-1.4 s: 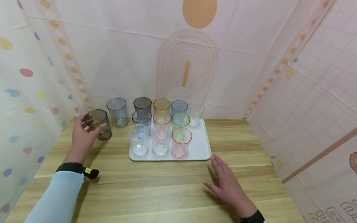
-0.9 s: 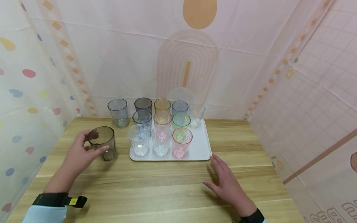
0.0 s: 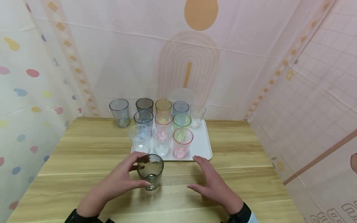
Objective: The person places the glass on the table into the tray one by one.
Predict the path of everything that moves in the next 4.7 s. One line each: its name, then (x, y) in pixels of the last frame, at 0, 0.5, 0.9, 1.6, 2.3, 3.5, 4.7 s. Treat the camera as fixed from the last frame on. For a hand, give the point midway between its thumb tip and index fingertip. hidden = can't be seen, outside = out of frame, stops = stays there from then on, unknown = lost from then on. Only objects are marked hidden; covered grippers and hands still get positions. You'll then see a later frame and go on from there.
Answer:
dark smoky glass: (151, 172) (171, 175) (176, 177) (204, 163) (204, 127) (199, 127) (199, 127)
left hand: (143, 168) (163, 173) (164, 174) (125, 163) (120, 164) (118, 165) (117, 163)
right hand: (182, 171) (164, 177) (166, 176) (194, 161) (194, 126) (190, 126) (199, 168)

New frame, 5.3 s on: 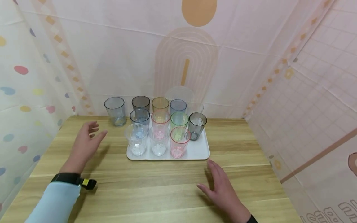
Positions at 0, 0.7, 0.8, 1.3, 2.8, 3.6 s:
light blue-gray glass: (115, 111) (116, 112) (115, 112) (104, 120) (171, 178) hidden
left hand: (95, 125) (107, 106) (107, 107) (95, 116) (161, 177) unknown
right hand: (194, 171) (196, 173) (196, 173) (196, 172) (168, 178) unknown

